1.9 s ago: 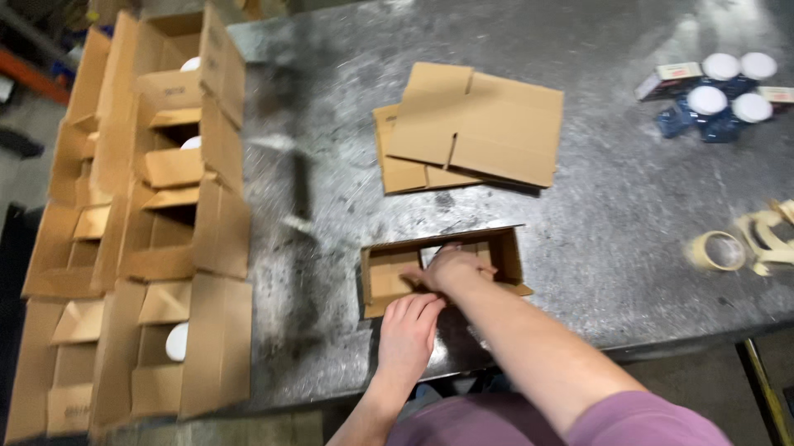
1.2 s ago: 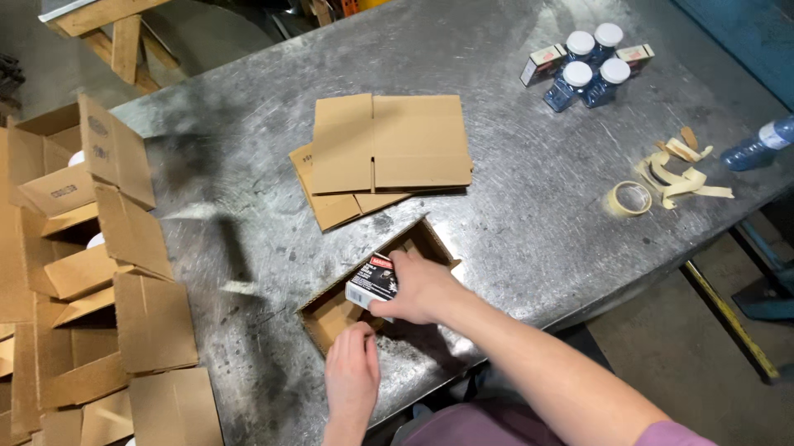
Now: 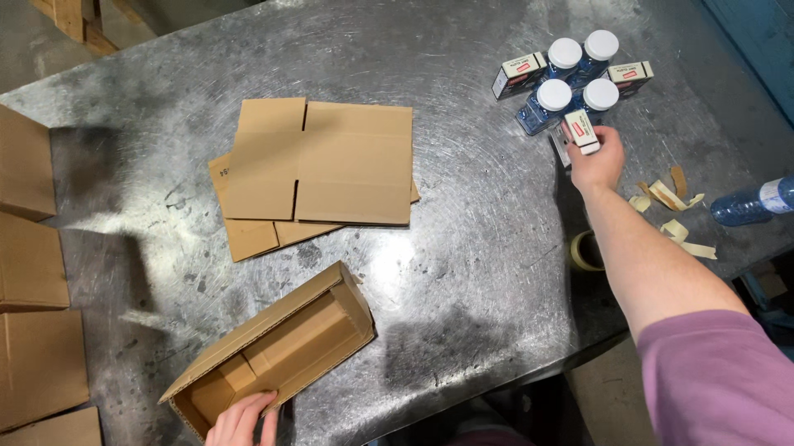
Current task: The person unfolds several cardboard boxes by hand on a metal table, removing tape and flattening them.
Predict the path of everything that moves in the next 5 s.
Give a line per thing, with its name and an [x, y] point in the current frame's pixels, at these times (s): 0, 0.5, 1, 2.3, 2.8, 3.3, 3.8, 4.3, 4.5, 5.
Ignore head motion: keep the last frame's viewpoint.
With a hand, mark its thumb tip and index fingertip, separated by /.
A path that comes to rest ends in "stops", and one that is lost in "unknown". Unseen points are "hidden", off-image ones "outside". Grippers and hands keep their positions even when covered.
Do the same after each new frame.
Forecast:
long narrow cardboard box: [273, 351] [268, 343] [275, 337] [280, 344] [279, 416] [303, 397] [300, 396] [256, 393] [262, 387] [264, 392]
strip of masking tape: hidden hidden hidden hidden [226, 355] [303, 385] [308, 389] [263, 391] [257, 396] [289, 360]
left hand: [277, 406]/[278, 392] [269, 391]/[269, 378] [267, 390]/[274, 372] [166, 445]/[183, 395] outside/[143, 408] outside outside outside outside outside
right hand: [569, 146]/[590, 134] [569, 150]/[607, 132] [536, 186]/[556, 158] [372, 317]/[373, 294] [420, 379]/[399, 343] [424, 307]/[409, 288] [370, 344]/[370, 308] outside outside [317, 386]/[320, 385]

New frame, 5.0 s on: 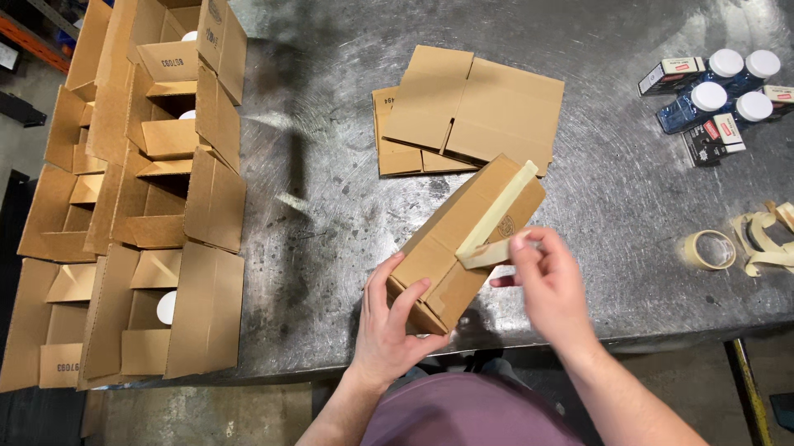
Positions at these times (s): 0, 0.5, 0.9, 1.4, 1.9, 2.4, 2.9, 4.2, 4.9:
long narrow cardboard box: [462, 242] [457, 267] [461, 266] [488, 251] [484, 252] [495, 249] [498, 251] [488, 278] [491, 288]
strip of masking tape: [491, 221] [635, 191] outside outside outside outside outside outside outside
left hand: [446, 325]/[422, 282] [426, 340]/[404, 285] [427, 328]/[408, 276] [463, 310]/[434, 261] [462, 311]/[426, 265] [462, 317]/[441, 263] [468, 322]/[448, 268] [456, 369]/[434, 318] [435, 396]/[428, 300]
right hand: [514, 242]/[509, 247] [730, 164]/[723, 168] outside outside outside outside [778, 288]/[770, 276] [557, 250]/[550, 232] [582, 227]/[565, 234]

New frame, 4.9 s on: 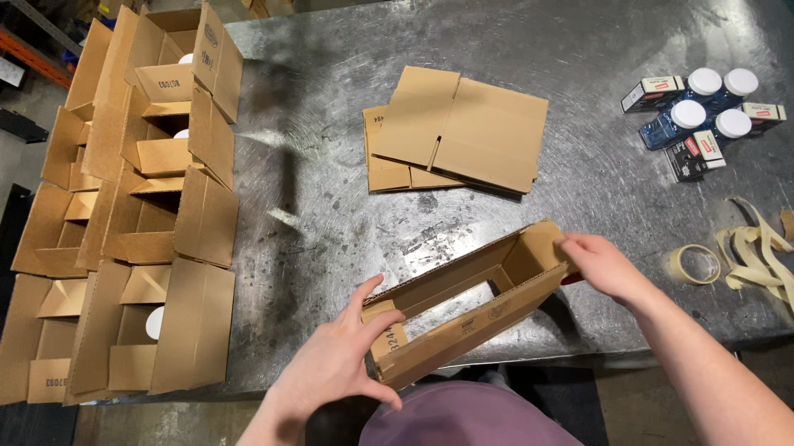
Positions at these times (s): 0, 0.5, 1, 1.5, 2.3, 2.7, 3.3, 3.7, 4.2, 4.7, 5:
long narrow cardboard box: [469, 304] [478, 312] [466, 322] [462, 308] [480, 162] [472, 141] [471, 147] [475, 138] [469, 123] stops
wide cardboard box marked 897093: [151, 328] [151, 328] [151, 328] [151, 328] [151, 328] [151, 328] [151, 328] [151, 328] [151, 328] [166, 323] [180, 322]
left hand: [407, 412]/[404, 316] [398, 406]/[391, 331] [365, 361]/[344, 298] [366, 317]/[358, 301] [368, 285]/[354, 269] [344, 318]/[332, 308] [348, 333]/[334, 325] [349, 344]/[335, 333] [178, 367]/[128, 371] [222, 352]/[214, 347] [219, 365]/[210, 345]
right hand: [559, 243]/[545, 249] [582, 249]/[561, 259] [572, 261]/[561, 260] [550, 305]/[543, 283] [548, 189]/[546, 181] [518, 151]/[551, 138] [445, 165]/[458, 144] [447, 163]/[462, 140] [391, 172]/[406, 146] [151, 336]/[212, 312] [227, 313]/[240, 331]

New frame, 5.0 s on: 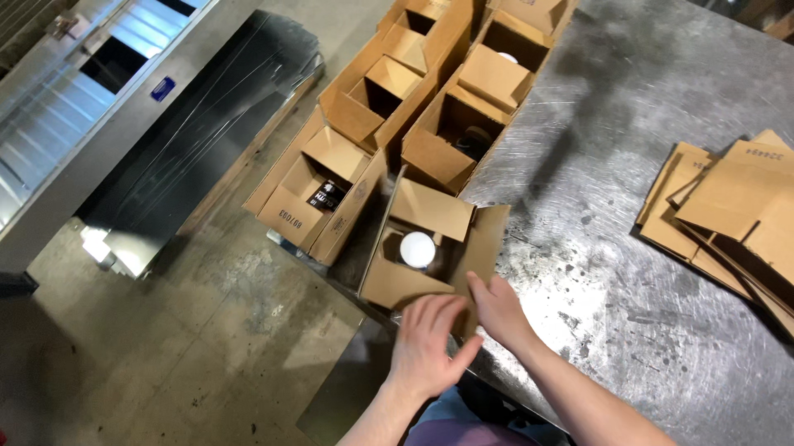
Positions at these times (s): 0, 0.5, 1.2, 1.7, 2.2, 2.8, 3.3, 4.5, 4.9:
wide cardboard box marked 897093: [428, 251] [599, 324] [683, 384] [662, 375] [658, 365] [643, 354] [594, 334] [664, 368] [687, 372]
blue jar with white lid: [417, 251] [417, 251] [417, 251] [417, 251] [417, 251] [614, 338] outside outside outside
left hand: [475, 333]/[463, 302] [592, 352]/[580, 333] outside/[684, 375] outside/[608, 392] outside/[618, 390] outside/[609, 395] [579, 439]/[571, 376] [616, 428]/[642, 410] [585, 422]/[644, 430]
right hand: [470, 272]/[474, 297] [642, 355]/[623, 376] [713, 401]/outside [730, 325]/[731, 326] [736, 319]/[751, 296] [622, 349]/[633, 330] outside outside [758, 352]/[745, 329]

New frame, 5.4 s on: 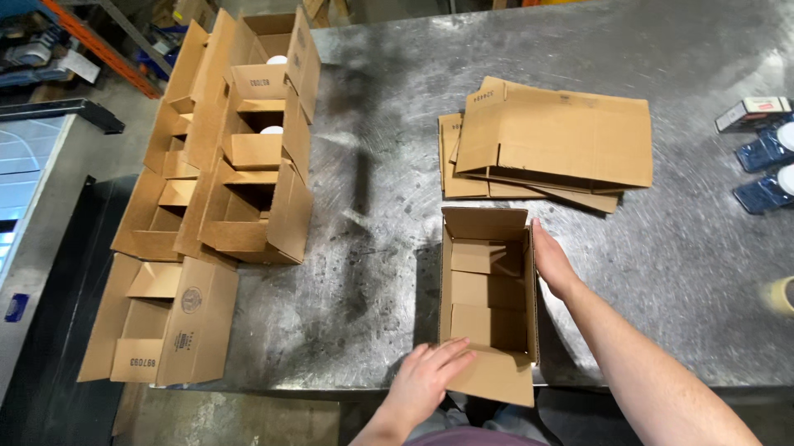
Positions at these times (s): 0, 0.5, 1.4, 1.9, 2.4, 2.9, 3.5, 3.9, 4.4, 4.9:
wide cardboard box marked 897093: [489, 297] [483, 278] [525, 301] [519, 308] [519, 307] [527, 291] [543, 300] [543, 302] [547, 304] [559, 313]
left hand: [435, 378]/[475, 356] [393, 301]/[387, 355] [458, 336]/[428, 305] [446, 343]/[414, 309] [443, 343]/[416, 312] [439, 328]/[443, 314] [441, 333]/[456, 323] [442, 336]/[453, 321] [449, 336]/[459, 322] [452, 333]/[465, 327]
right hand: [537, 217]/[524, 222] [599, 260]/[576, 235] [639, 287]/[630, 284] [639, 306]/[629, 292] [636, 307]/[620, 291] [643, 287]/[628, 275] [667, 292]/[640, 272] [676, 281]/[645, 278] [678, 287]/[658, 275] [692, 263]/[676, 259]

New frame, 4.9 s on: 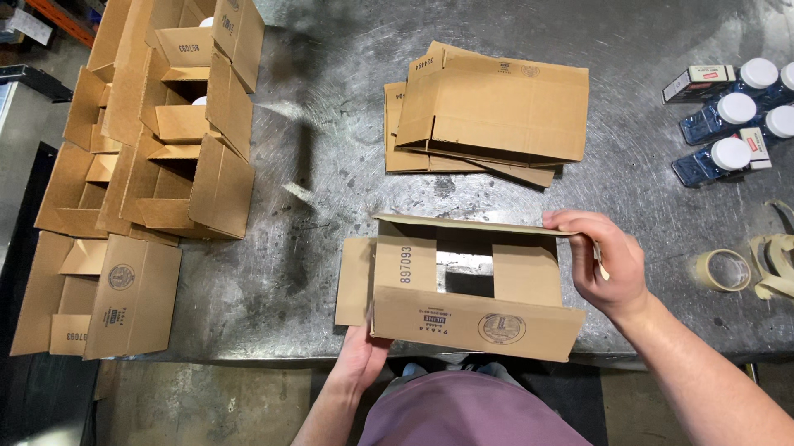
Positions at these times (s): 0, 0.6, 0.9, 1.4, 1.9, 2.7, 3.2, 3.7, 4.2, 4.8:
wide cardboard box marked 897093: [465, 282] [465, 274] [467, 264] [464, 283] [452, 276] [456, 268] [480, 280] [489, 313] [489, 336] [467, 273]
left hand: [375, 302]/[393, 295] [374, 304]/[393, 294] [387, 317]/[398, 301] [431, 345]/[423, 334] [394, 332]/[379, 340] [441, 296]/[360, 248] [383, 288]/[389, 279] [394, 278]/[402, 246] [379, 305]/[355, 259] [388, 269]/[373, 263]
right hand: [572, 234]/[560, 230] [563, 216]/[543, 216] [521, 238]/[547, 210] [522, 258]/[518, 251] [551, 247]/[538, 245] [552, 279]/[538, 267] [583, 259]/[565, 260] [547, 302]/[524, 299] [543, 312]/[515, 314] [560, 281]/[549, 273]

